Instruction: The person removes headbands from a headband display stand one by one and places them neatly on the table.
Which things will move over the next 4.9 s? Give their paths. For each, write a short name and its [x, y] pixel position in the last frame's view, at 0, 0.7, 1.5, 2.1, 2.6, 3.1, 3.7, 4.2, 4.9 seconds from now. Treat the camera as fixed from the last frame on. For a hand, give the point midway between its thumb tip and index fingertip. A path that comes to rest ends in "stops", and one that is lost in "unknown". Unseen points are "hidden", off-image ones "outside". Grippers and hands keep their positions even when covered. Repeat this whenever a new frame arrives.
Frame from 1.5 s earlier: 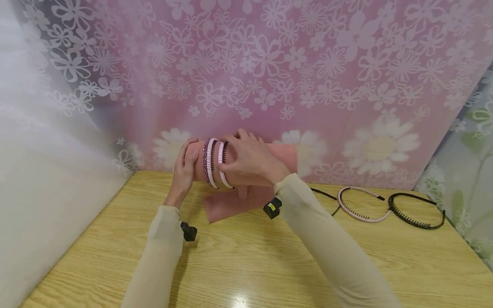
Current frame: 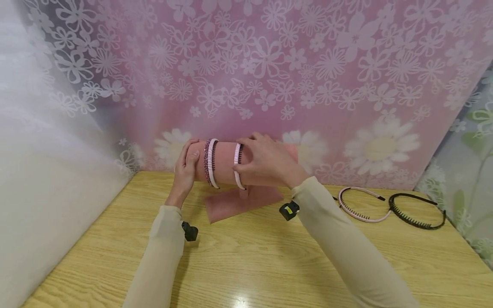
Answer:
pale pink toothed headband: [237, 165] [246, 165] [258, 166] [267, 166] [272, 167] [277, 167] [284, 167] [293, 166] [295, 160]
right hand: [241, 155] [249, 156] [261, 157] [271, 157] [275, 158] [280, 157] [287, 158] [293, 158] [298, 162]

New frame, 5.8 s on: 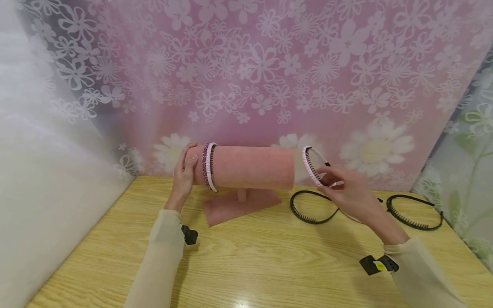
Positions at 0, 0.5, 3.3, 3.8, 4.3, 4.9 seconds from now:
pale pink toothed headband: [313, 167] [333, 180] hidden hidden [439, 256] [439, 256]
right hand: [320, 181] [335, 196] unknown

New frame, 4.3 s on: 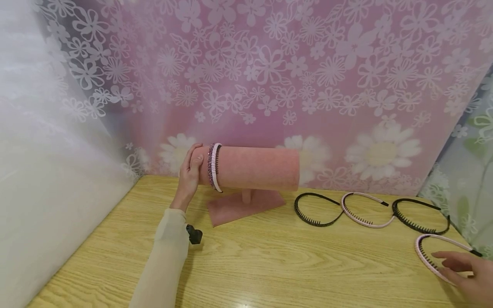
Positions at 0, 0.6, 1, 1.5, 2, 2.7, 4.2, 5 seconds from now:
right hand: [439, 258] [415, 229] [399, 221] [378, 205] [361, 191] [328, 175] [275, 157] [247, 149]

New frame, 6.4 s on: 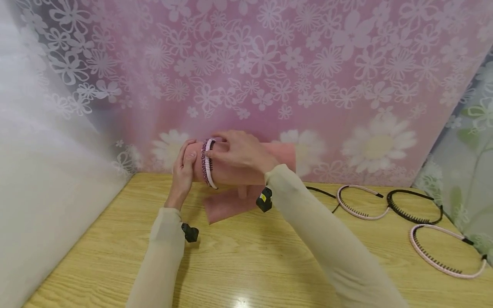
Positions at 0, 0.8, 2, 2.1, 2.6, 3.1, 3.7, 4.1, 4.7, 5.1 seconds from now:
pale pink toothed headband: [208, 163] [212, 164] [217, 164] [218, 163] [225, 164] [231, 165] [239, 165] [244, 165] [250, 165] [254, 165]
right hand: [214, 145] [215, 148] [222, 151] [224, 151] [230, 152] [236, 153] [243, 154] [248, 154] [254, 154] [259, 155]

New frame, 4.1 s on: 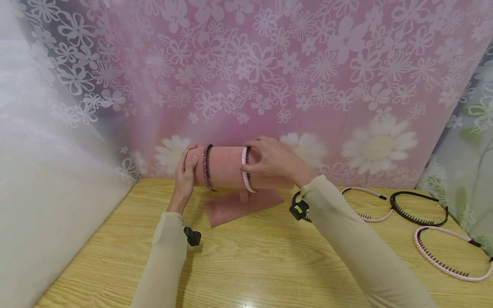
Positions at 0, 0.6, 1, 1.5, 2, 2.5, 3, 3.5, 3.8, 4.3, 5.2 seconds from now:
pale pink toothed headband: [244, 169] [250, 169] [255, 169] [261, 169] [266, 168] [272, 169] [277, 169] [281, 169] [284, 169] [291, 165] [293, 161]
right hand: [248, 157] [254, 158] [258, 158] [264, 158] [270, 158] [275, 158] [280, 157] [284, 158] [286, 158] [291, 158] [297, 166]

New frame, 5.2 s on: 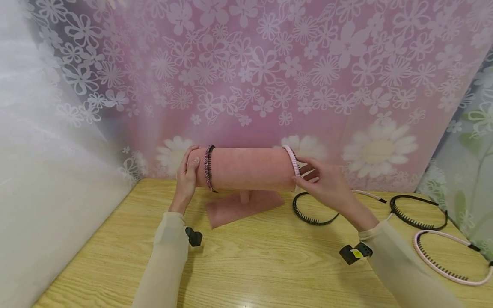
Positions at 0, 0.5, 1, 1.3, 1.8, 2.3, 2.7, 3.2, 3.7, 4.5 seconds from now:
pale pink toothed headband: [294, 163] [297, 165] [317, 171] [328, 180] [342, 197] [353, 214] [358, 225] [365, 237] [370, 245] [381, 249]
right hand: [298, 169] [303, 175] [318, 187] [324, 196] [334, 213] [342, 231] [348, 242] [357, 254] [363, 264] [376, 266]

